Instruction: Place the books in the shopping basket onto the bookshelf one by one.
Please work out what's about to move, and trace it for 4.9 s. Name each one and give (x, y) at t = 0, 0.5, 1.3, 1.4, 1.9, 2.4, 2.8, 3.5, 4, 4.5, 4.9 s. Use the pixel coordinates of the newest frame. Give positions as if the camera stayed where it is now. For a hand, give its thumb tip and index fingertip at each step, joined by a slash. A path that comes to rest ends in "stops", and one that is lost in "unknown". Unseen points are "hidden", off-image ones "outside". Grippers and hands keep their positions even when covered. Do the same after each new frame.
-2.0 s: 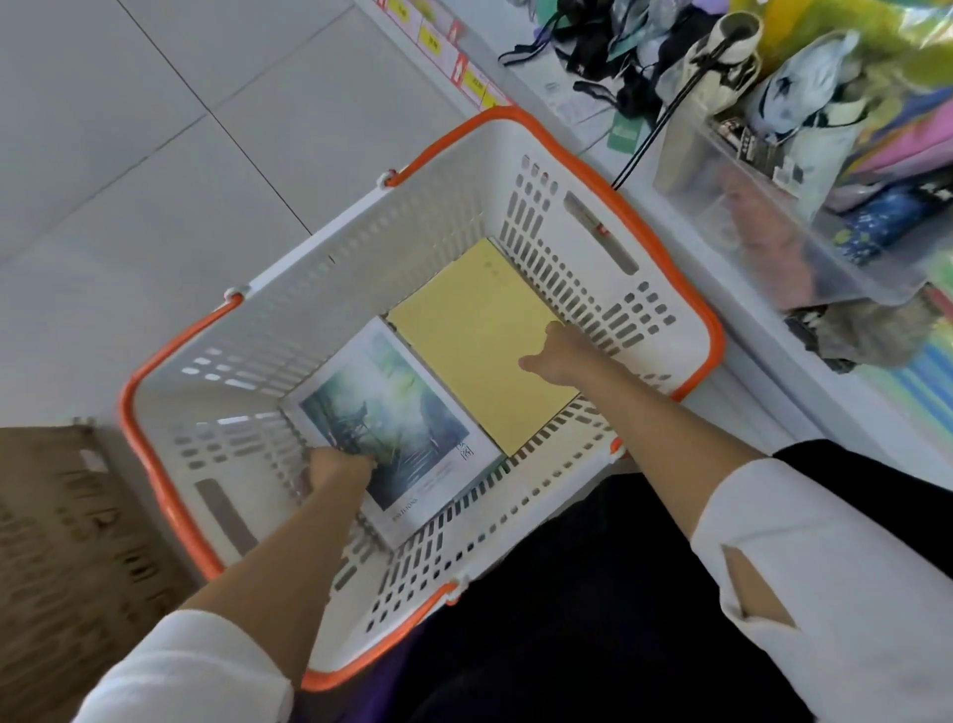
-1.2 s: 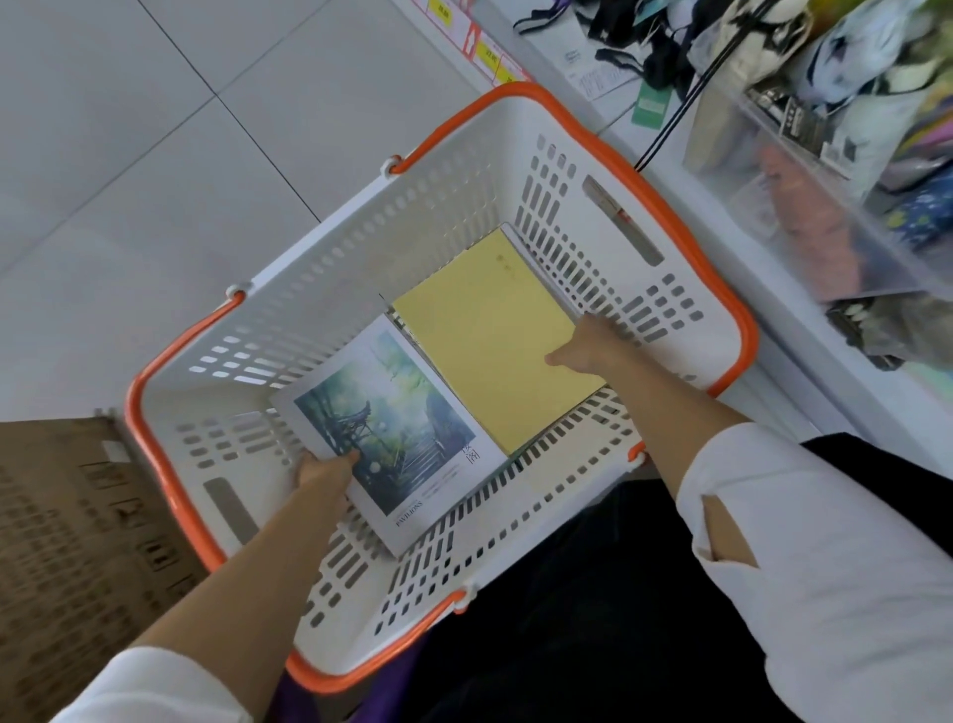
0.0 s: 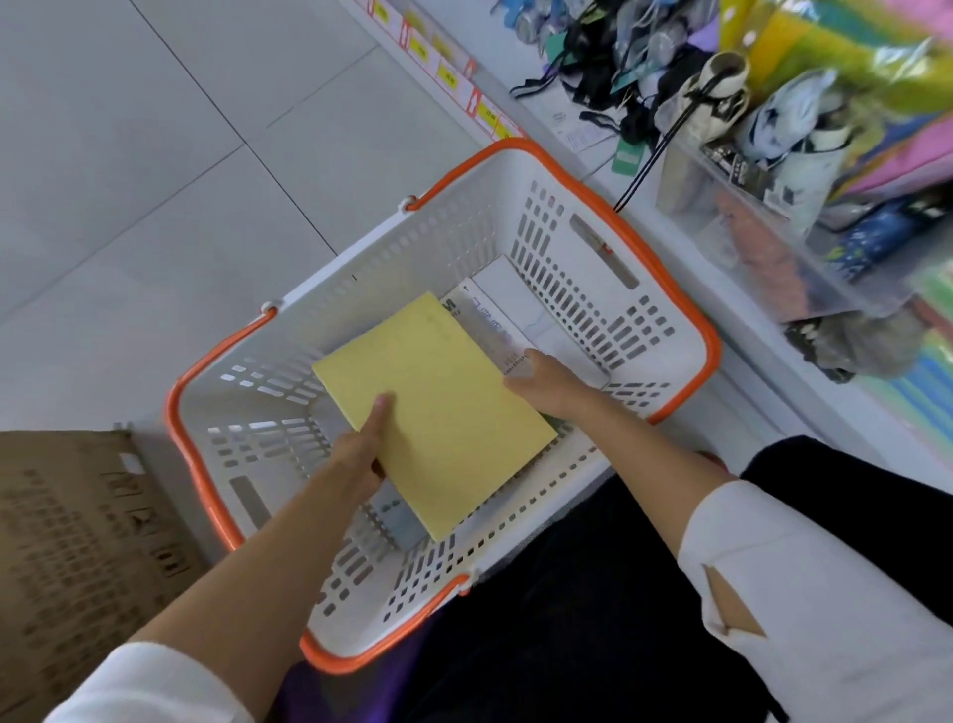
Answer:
yellow notebook: (433, 410) (484, 353) hidden hidden hidden hidden hidden hidden hidden hidden hidden
left hand: (391, 396)/(393, 420) (415, 319)/(448, 338) unknown
right hand: (505, 376)/(524, 350) (570, 325)/(586, 308) unknown

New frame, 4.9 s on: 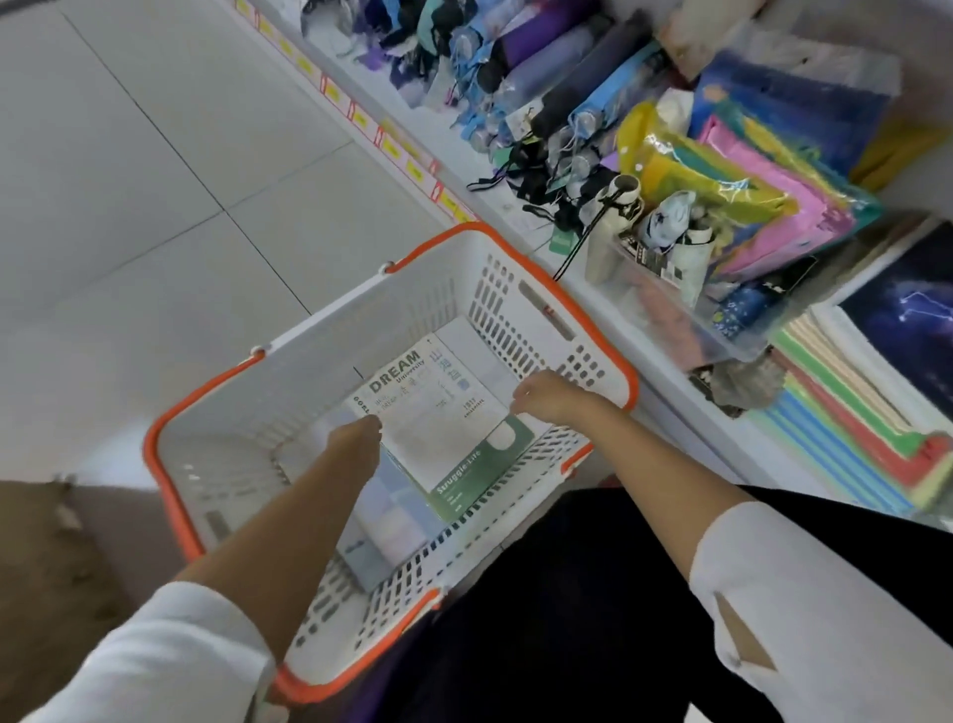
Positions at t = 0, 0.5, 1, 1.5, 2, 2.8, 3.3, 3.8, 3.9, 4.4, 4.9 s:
white and green DREAM notebook: (439, 426) (446, 419) (458, 410) (451, 407) (474, 374) (881, 233) hidden hidden hidden hidden hidden
left hand: (374, 426)/(374, 432) (411, 440)/(399, 444) (428, 430)/(414, 437) (435, 412)/(427, 412) (449, 362)/(455, 353) (708, 106)/(684, 93) unknown
right hand: (516, 409)/(528, 401) (495, 418)/(518, 397) (509, 429)/(516, 409) (508, 421)/(516, 407) (511, 361)/(532, 358) outside unknown

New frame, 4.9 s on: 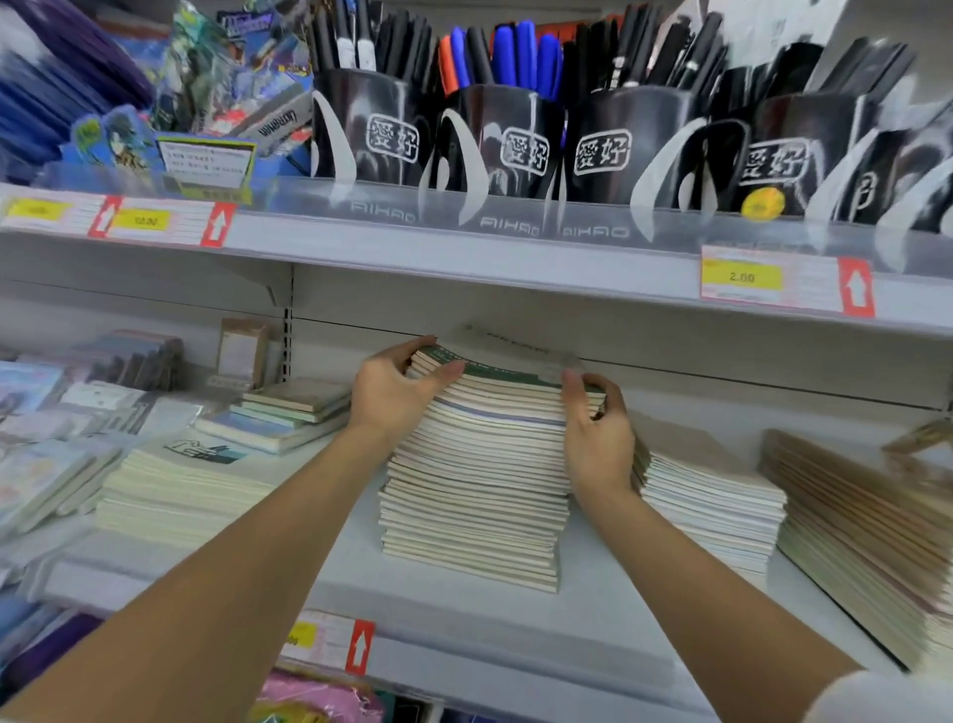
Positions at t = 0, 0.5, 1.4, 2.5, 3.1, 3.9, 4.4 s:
white and green DREAM notebook: (506, 359) (508, 361) (471, 394) hidden hidden hidden hidden
left hand: (462, 362)/(439, 340) (442, 369)/(408, 357) outside unknown
right hand: (577, 371)/(580, 383) (551, 374)/(607, 381) outside outside outside outside outside

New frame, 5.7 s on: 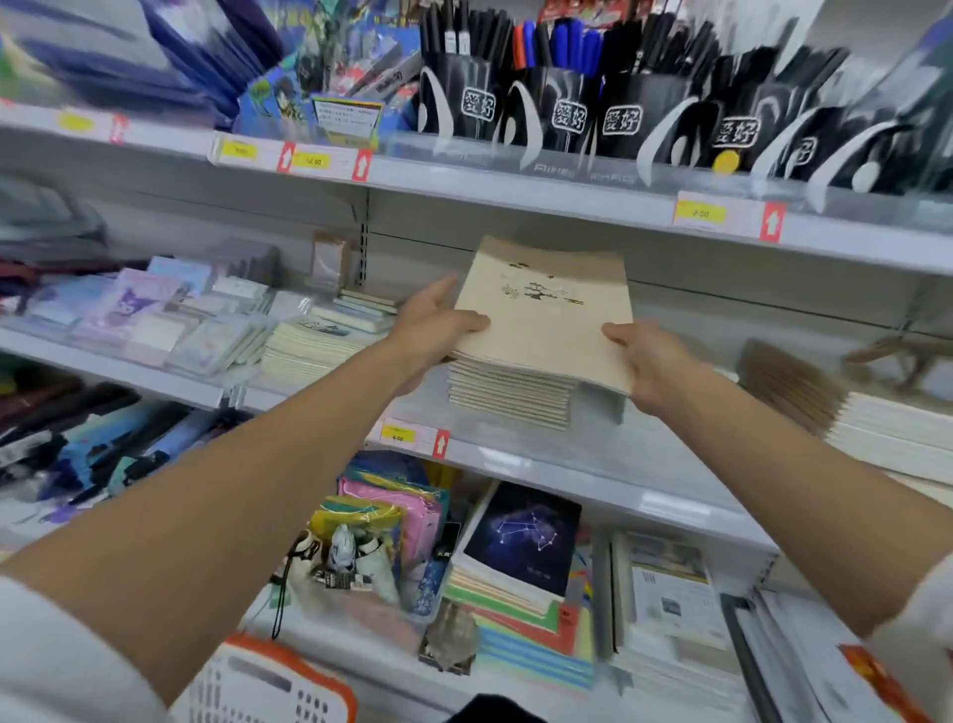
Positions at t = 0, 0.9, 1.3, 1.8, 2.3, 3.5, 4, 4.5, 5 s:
beige notebook with small drawing: (543, 310) (556, 275) (547, 267) (544, 264) (547, 268) hidden hidden hidden hidden
left hand: (487, 322)/(471, 281) (530, 279)/(504, 253) (525, 272)/(505, 254) (522, 274)/(488, 255) (438, 328)/(425, 326) outside outside outside outside
right hand: (599, 335)/(595, 327) (581, 289)/(616, 279) (573, 281)/(596, 282) (572, 280)/(597, 291) (529, 319)/(567, 290) outside outside outside outside

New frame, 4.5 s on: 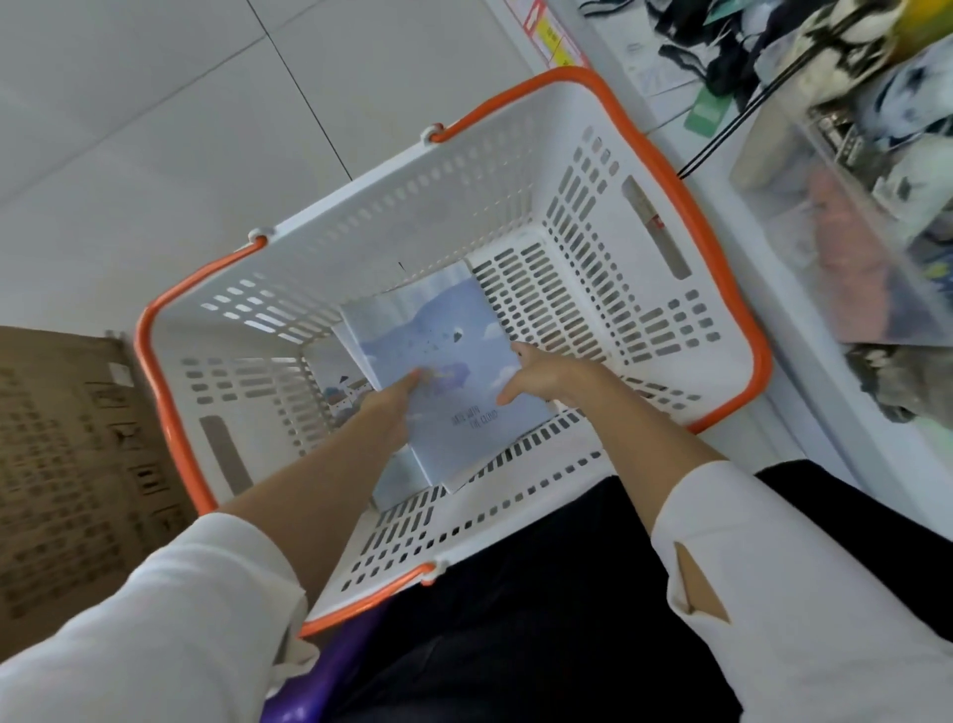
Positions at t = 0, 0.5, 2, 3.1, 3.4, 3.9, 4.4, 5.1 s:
blue notebook with cloud cover: (447, 373) (473, 340) hidden hidden hidden hidden hidden hidden
left hand: (432, 377)/(423, 392) (453, 334)/(451, 331) unknown
right hand: (494, 404)/(511, 350) (572, 351)/(608, 282) unknown

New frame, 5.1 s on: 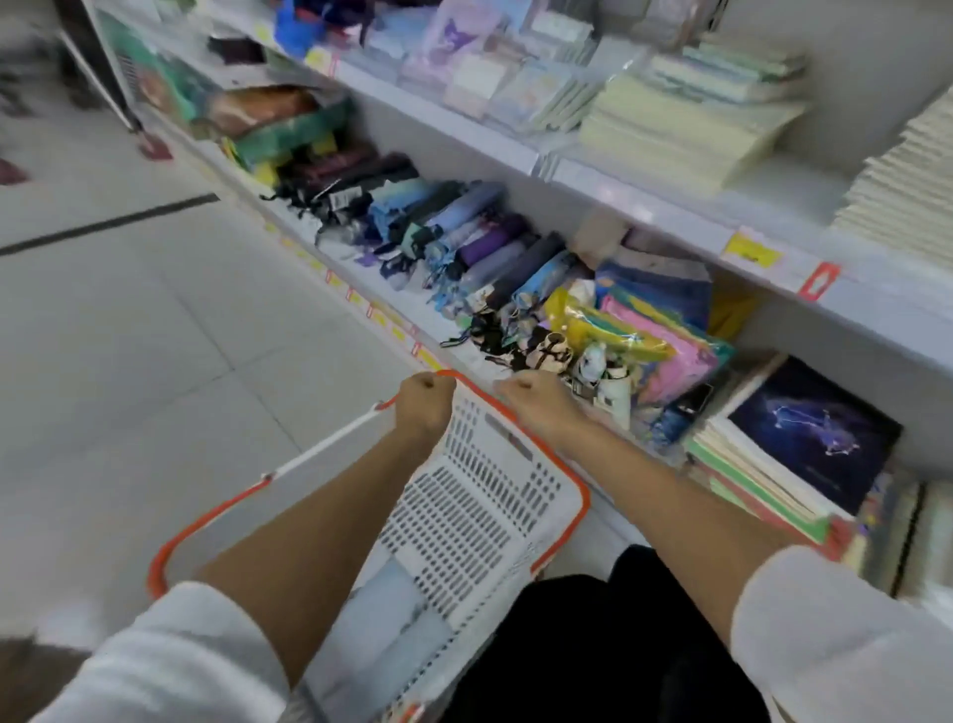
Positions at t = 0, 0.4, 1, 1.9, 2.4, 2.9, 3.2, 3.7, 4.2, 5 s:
white notebook with pale blue landscape: (369, 641) (369, 641) (369, 641) (368, 597) (434, 509) (570, 373) (823, 253) outside outside outside
left hand: (449, 387)/(439, 400) (324, 547)/(335, 558) (327, 634)/(317, 649) (326, 609)/(340, 611) (374, 517)/(378, 509) (488, 350)/(497, 355) (729, 155)/(701, 195) outside outside outside
right hand: (497, 384)/(517, 415) (418, 534)/(424, 548) (422, 583)/(422, 592) (439, 559)/(437, 550) (497, 519)/(499, 510) (660, 407)/(642, 385) (939, 312)/(933, 249) outside outside outside

